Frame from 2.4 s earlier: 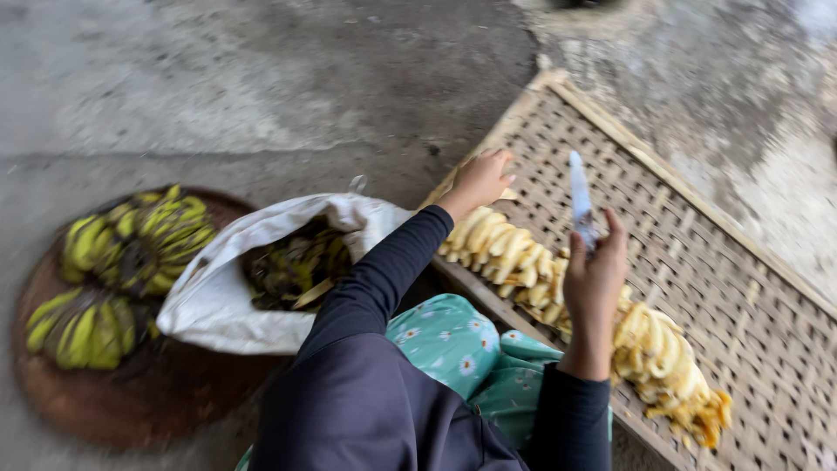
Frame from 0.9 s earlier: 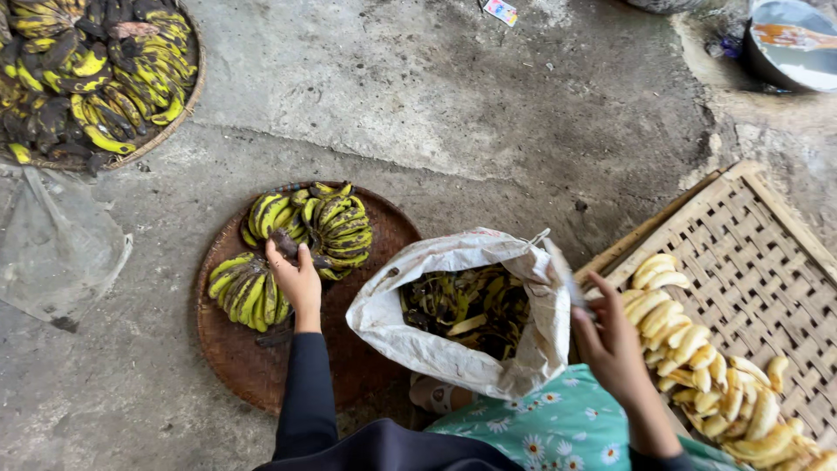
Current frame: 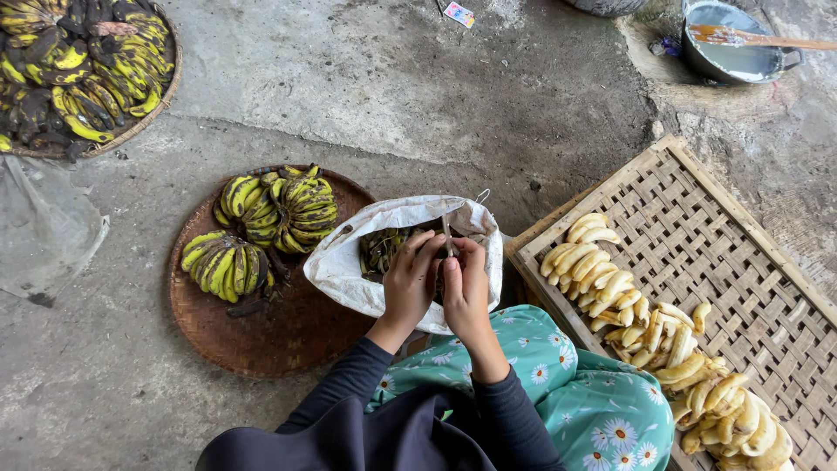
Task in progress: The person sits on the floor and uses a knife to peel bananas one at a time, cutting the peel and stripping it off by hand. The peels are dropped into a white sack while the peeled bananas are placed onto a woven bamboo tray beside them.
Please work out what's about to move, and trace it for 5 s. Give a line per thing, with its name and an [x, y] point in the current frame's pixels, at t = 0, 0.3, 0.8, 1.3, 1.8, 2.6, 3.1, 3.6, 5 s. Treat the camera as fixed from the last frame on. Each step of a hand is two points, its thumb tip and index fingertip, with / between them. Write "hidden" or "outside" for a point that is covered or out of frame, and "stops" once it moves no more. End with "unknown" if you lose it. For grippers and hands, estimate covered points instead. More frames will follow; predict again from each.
kitchen knife with black handle: [449, 243] [460, 243] [454, 256] [415, 257] [432, 247] [468, 246] [482, 245] [458, 248] [484, 246]
small ripe banana: [434, 262] [434, 260] [343, 193] [409, 234] [404, 234] [440, 287] [446, 262] [427, 288] [393, 243]
left hand: [434, 258]/[437, 237] [426, 260]/[435, 250] [347, 201]/[321, 188] [393, 220]/[403, 220] [408, 235]/[413, 229] [433, 285]/[446, 276] [417, 250]/[427, 252] [422, 264]/[433, 242] [368, 225]/[369, 210]
right hand: [451, 258]/[455, 240] [467, 248]/[452, 254] [462, 246]/[454, 248] [416, 277]/[430, 232] [437, 265]/[441, 232] [461, 254]/[441, 256] [472, 244]/[454, 243] [444, 257]/[443, 259] [460, 253]/[464, 257]

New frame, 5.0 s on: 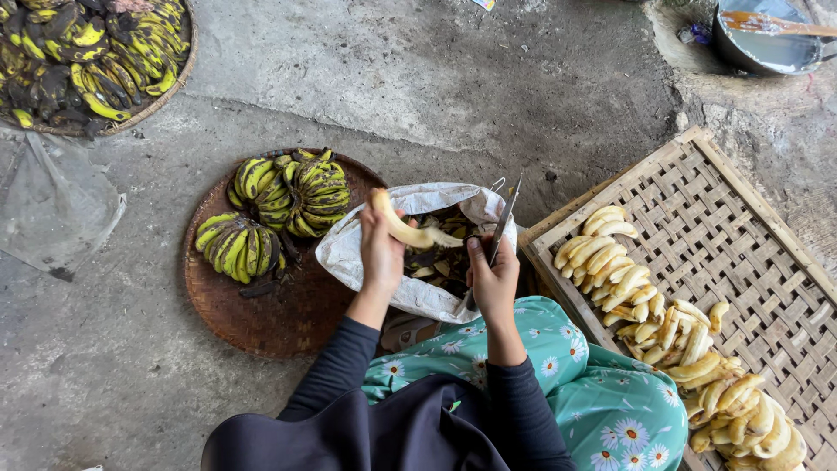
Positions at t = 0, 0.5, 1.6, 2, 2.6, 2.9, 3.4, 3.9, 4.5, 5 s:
kitchen knife with black handle: [498, 235] [422, 246] [408, 245] [418, 236] [475, 228] [502, 223] [720, 284] [685, 257] [575, 254] [553, 253]
small ripe banana: [405, 230] [386, 217] [407, 229] [422, 239] [437, 256] [485, 245] [621, 223] [602, 228] stops
left hand: [381, 211]/[383, 196] [357, 187]/[367, 174] [371, 191]/[391, 186] [389, 196]/[410, 195] [419, 213]/[442, 210] [465, 210]/[505, 199] [623, 222]/[625, 208] [633, 202]/[618, 205] [239, 244]/[240, 243] [289, 265]/[265, 264]
right hand: [473, 242]/[476, 246] [440, 264]/[438, 229] [428, 272]/[427, 234] [438, 269]/[435, 232] [449, 260]/[446, 223] [517, 260]/[527, 212] [707, 307]/[763, 278] [677, 281]/[720, 252] [577, 269]/[592, 239] [555, 261]/[566, 238]

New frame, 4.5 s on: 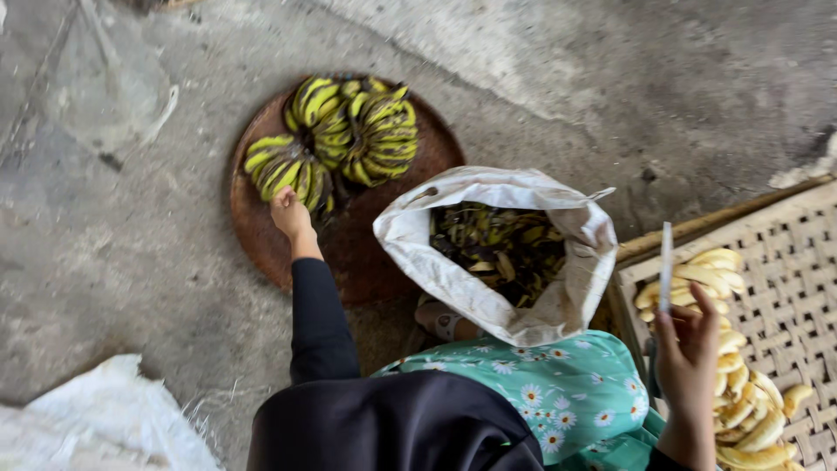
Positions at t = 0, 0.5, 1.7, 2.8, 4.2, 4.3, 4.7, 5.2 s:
kitchen knife with black handle: [663, 298] [637, 288] [611, 262] [542, 253] [604, 246] [592, 241] [602, 251] [559, 238]
small overripe banana: hidden [310, 218] [543, 254] [508, 244] [537, 257] [543, 261] [510, 237] [494, 215]
left hand: [290, 180]/[291, 178] [336, 209]/[312, 202] [531, 289]/[543, 249] [500, 266]/[521, 254] [531, 257]/[542, 239] [537, 260]/[540, 240] [513, 239]/[520, 224] [504, 222]/[484, 190]
right hand: [660, 316]/[691, 288] [637, 299]/[659, 275] [575, 268]/[570, 257] [547, 281]/[556, 263] [565, 257]/[563, 248] [554, 261]/[560, 251] [569, 251]/[564, 253] [529, 255]/[532, 238]

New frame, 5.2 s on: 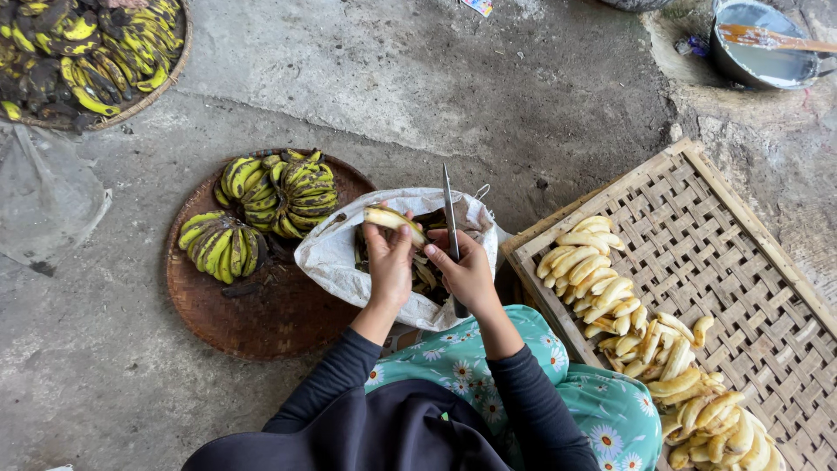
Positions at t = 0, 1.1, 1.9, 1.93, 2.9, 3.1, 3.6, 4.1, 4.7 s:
kitchen knife with black handle: [451, 229] [467, 217] [459, 229] [465, 227] [411, 251] [408, 249] [410, 233] [405, 224] [480, 241]
small overripe banana: [395, 222] [410, 250] [426, 259] [425, 260] [397, 209] [399, 214] [417, 231] [421, 247] [471, 251]
left hand: [405, 226]/[384, 205] [422, 253]/[427, 233] [415, 232]/[431, 224] [417, 234]/[431, 225] [371, 174]/[387, 173] [374, 175]/[391, 171] [389, 193]/[408, 196] [400, 218]/[413, 211] [448, 221]/[479, 211]
right hand: [431, 248]/[432, 236] [462, 230]/[465, 221] [445, 240]/[443, 244] [449, 238]/[447, 242] [429, 269]/[420, 233] [429, 267]/[418, 234] [432, 261]/[428, 225] [431, 263]/[426, 223] [483, 260]/[497, 246]

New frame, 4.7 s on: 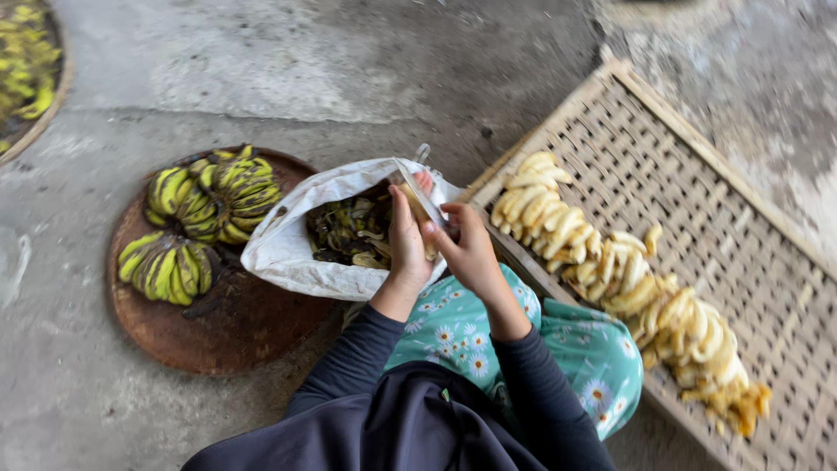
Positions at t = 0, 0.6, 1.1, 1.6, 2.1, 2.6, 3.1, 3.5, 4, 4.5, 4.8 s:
kitchen knife with black handle: [426, 204] [714, 341] [758, 419] [682, 346] [595, 262] [508, 282] [504, 266] [470, 257] [484, 260] [427, 232] [350, 224]
small overripe banana: [421, 216] [723, 328] [746, 403] [750, 402] hidden hidden hidden hidden hidden hidden hidden
small dark ripe banana: hidden hidden hidden hidden [231, 255] [228, 257] [237, 255] [237, 251] [238, 253] [223, 258] [218, 240]
left hand: [391, 190]/[421, 174] [424, 199]/[438, 182] unknown
right hand: [434, 222]/[445, 206] [701, 324]/[689, 321] [749, 386]/[743, 394] [789, 392]/[814, 412] [595, 258]/[585, 248] [493, 283]/[492, 267] [486, 271]/[488, 255] [452, 262]/[454, 245] [465, 266]/[466, 251] [425, 250]/[424, 222] [367, 245]/[362, 200]

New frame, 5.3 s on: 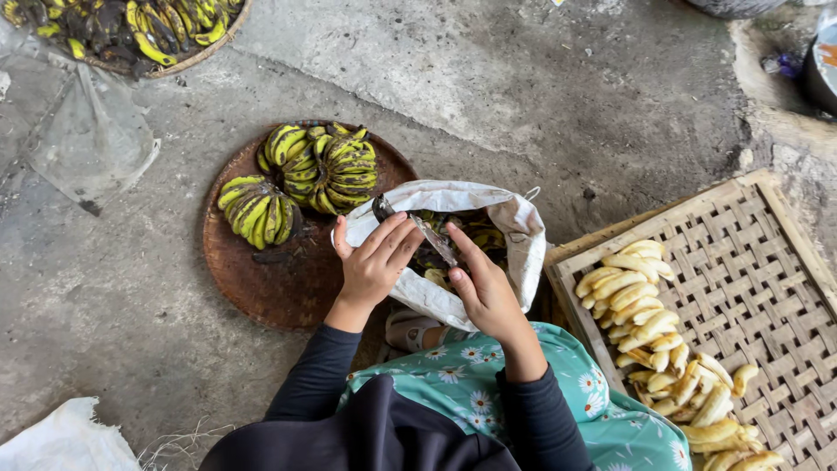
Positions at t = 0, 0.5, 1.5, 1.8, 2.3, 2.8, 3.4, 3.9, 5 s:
kitchen knife with black handle: [437, 243] [450, 244] [468, 221] [439, 240] [415, 258] [424, 247] [480, 228] [484, 209] [476, 219]
small dark ripe banana: [387, 213] [410, 220] [390, 210] [411, 221] [429, 228] [428, 229] [413, 229] [434, 241] [432, 230]
left hand: [411, 242]/[421, 230] [426, 252]/[438, 239] [387, 208]/[392, 192] [392, 204]/[413, 212] [408, 212]/[425, 224] [413, 217]/[424, 225] [413, 229]/[424, 211] [412, 224]/[440, 211] [431, 224]/[433, 222]
right hand: [449, 271]/[454, 226] [456, 264]/[462, 239] [467, 220]/[472, 206] [445, 257]/[447, 210] [427, 279]/[431, 233] [434, 266]/[439, 235] [483, 215]/[477, 213] [477, 224]/[489, 223] [454, 230]/[449, 230]

